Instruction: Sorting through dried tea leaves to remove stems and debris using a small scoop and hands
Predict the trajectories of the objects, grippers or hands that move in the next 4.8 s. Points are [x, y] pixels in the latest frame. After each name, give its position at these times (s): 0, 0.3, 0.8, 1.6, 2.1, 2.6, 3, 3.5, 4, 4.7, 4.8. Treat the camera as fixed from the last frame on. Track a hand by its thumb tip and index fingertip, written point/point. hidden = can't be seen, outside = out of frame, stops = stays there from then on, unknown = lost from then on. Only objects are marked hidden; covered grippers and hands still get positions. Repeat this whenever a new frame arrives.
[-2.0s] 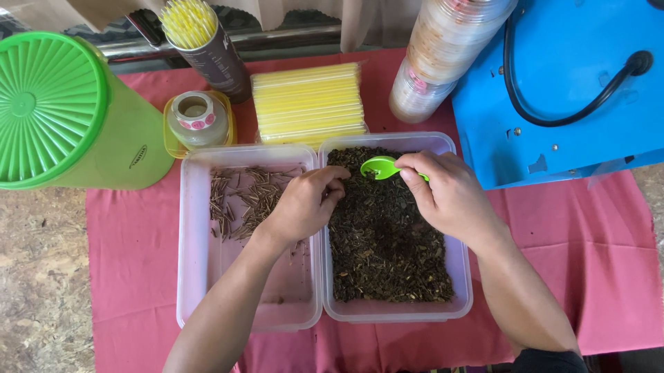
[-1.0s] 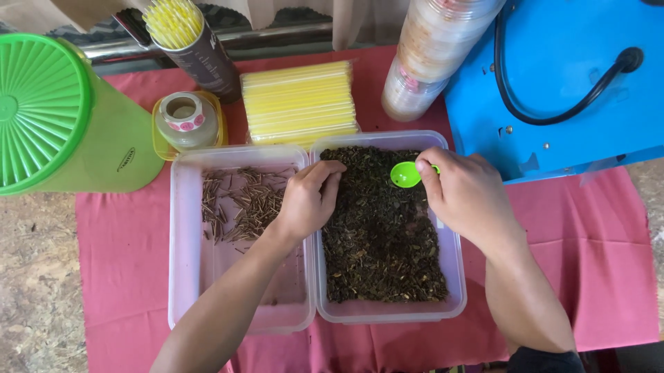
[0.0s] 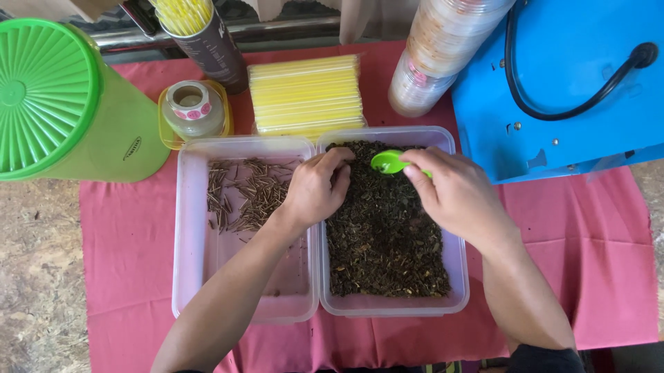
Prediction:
small green plastic scoop: [393, 163] [402, 178] [371, 168] [410, 164] [397, 179] [397, 179] [403, 173] [424, 176] [408, 186] [403, 176] [403, 175]
left hand: [346, 166]/[354, 157] [337, 186]/[343, 173] [338, 188]/[343, 174] [343, 188]/[344, 184] [343, 186]/[347, 180] [340, 174]/[347, 172] [348, 180]/[350, 178] stops
right hand: [408, 165]/[398, 161] [418, 176]/[407, 171] [385, 176]/[376, 166] [420, 162]/[416, 159] [411, 168]/[402, 172] [425, 159]/[411, 168] [429, 153]/[419, 164] [436, 155]/[439, 168] [423, 167]/[415, 181] [412, 162]/[411, 171] [416, 163]/[410, 171]

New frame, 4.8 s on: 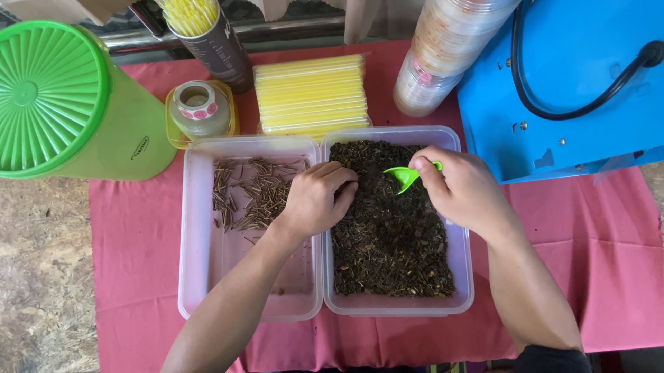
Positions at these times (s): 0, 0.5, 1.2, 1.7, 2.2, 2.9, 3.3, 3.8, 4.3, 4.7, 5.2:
small green plastic scoop: [407, 175] [401, 174] [387, 184] [387, 182] [398, 176] [390, 179] [392, 173] [390, 168] [359, 155] [394, 166] [398, 146]
left hand: [354, 181]/[355, 179] [354, 180]/[354, 180] [364, 188]/[355, 185] [357, 187]/[354, 189] [353, 193]/[353, 195] [351, 190]/[349, 198] [334, 189]/[328, 197] [280, 203]/[275, 207] [334, 192]/[332, 185] [332, 193]/[342, 177] [330, 191]/[342, 168]
right hand: [420, 163]/[414, 171] [427, 160]/[414, 167] [407, 171]/[396, 174] [405, 177]/[392, 179] [416, 173]/[407, 174] [409, 179]/[400, 180] [410, 176]/[405, 178] [412, 170]/[404, 162] [379, 179]/[365, 159] [422, 185]/[405, 168] [413, 168]/[402, 149]

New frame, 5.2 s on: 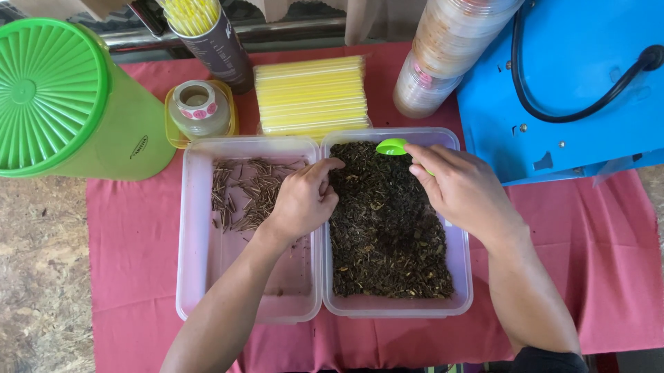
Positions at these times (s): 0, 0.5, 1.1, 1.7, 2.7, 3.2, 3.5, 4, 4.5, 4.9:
small green plastic scoop: [396, 147] [385, 171] [409, 173] [402, 159] [395, 151] [378, 165] [392, 171] [382, 151] [395, 183] [406, 190]
left hand: [328, 192]/[341, 168] [328, 193]/[341, 168] [328, 190]/[343, 164] [329, 187]/[347, 164] [327, 191]/[321, 196] [327, 192]/[320, 197] [329, 192]/[323, 197] [328, 193]/[322, 197] [327, 192]/[323, 194] [327, 193]/[331, 190]
right hand: [411, 168]/[401, 150] [397, 176]/[390, 179] [427, 165]/[406, 167] [421, 170]/[411, 158] [407, 168]/[396, 153] [390, 183]/[382, 172] [411, 183]/[397, 172] [399, 174]/[383, 151] [403, 180]/[395, 190] [417, 183]/[403, 193]

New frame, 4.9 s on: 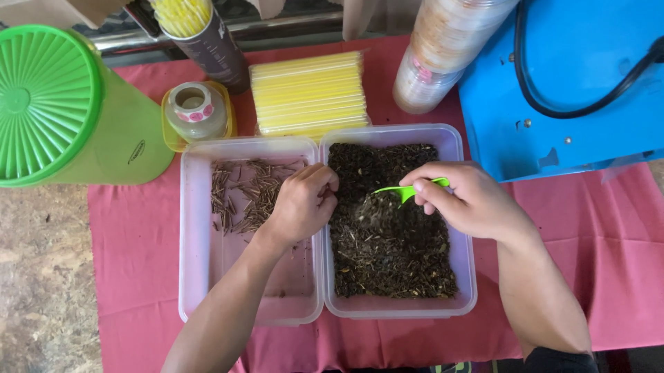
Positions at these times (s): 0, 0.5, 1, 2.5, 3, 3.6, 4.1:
small green plastic scoop: [407, 191] [407, 187] [407, 185] [373, 166] [382, 176] [384, 183] [384, 182]
left hand: [328, 194]/[331, 191] [328, 191]/[336, 187] [331, 191]/[339, 184] [335, 188]/[343, 179] [336, 190]/[343, 181] [354, 193]/[354, 185] [359, 198]/[362, 194]
right hand: [418, 184]/[404, 194] [430, 179]/[412, 184] [427, 185]/[418, 179] [390, 175]/[383, 165] [401, 168]/[393, 169] [407, 170]/[395, 173] [408, 171]/[395, 175]

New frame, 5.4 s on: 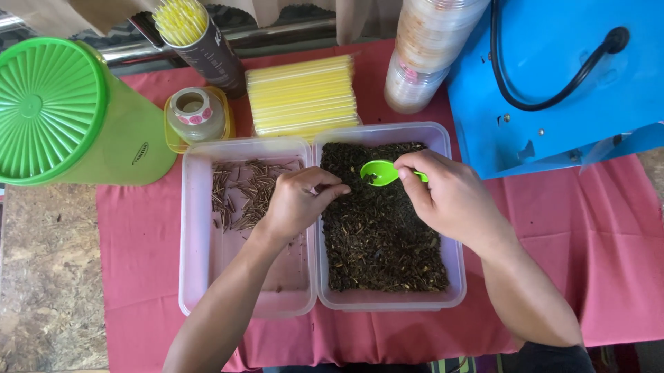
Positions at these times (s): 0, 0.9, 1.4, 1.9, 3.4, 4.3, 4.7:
small green plastic scoop: [386, 173] [386, 174] [394, 183] [407, 216] [399, 190] [393, 180] [416, 185]
left hand: [349, 187]/[341, 183] [342, 187]/[344, 177] [274, 210]/[277, 205] [369, 234]/[374, 222] [372, 206]/[370, 207] [340, 182]/[340, 186] [275, 200]/[264, 205]
right hand: [404, 170]/[396, 167] [403, 175]/[397, 176] [407, 171]/[414, 184] [418, 189]/[432, 207] [413, 169]/[416, 177] [415, 167]/[409, 175] [429, 170]/[435, 179]

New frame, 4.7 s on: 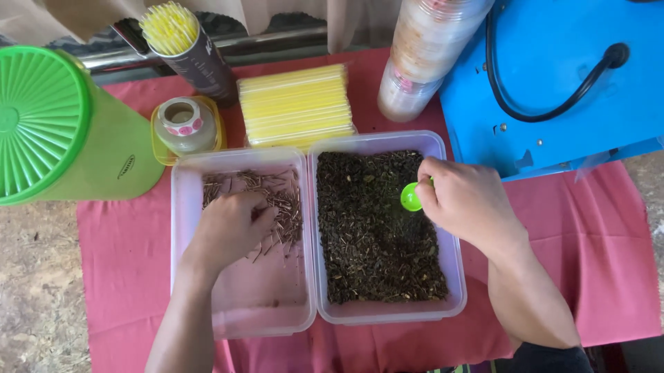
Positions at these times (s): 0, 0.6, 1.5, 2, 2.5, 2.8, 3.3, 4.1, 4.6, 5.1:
small green plastic scoop: [414, 195] [400, 191] [390, 158] [379, 167] [396, 176] [390, 185] [411, 179] [395, 187] [407, 169] [402, 188]
left hand: [270, 213]/[258, 218] [340, 206]/[320, 218] [325, 179]/[329, 197] [328, 185]/[329, 201] [331, 186]/[331, 200] [335, 193]/[336, 203] stops
right hand: [426, 180]/[432, 189] [399, 178]/[409, 193] [398, 168]/[394, 158] [387, 174]/[381, 165] [381, 191]/[388, 201] [392, 180]/[381, 186] [420, 169]/[424, 180] [402, 177]/[401, 190] [416, 169]/[416, 172] [398, 191]/[408, 211]

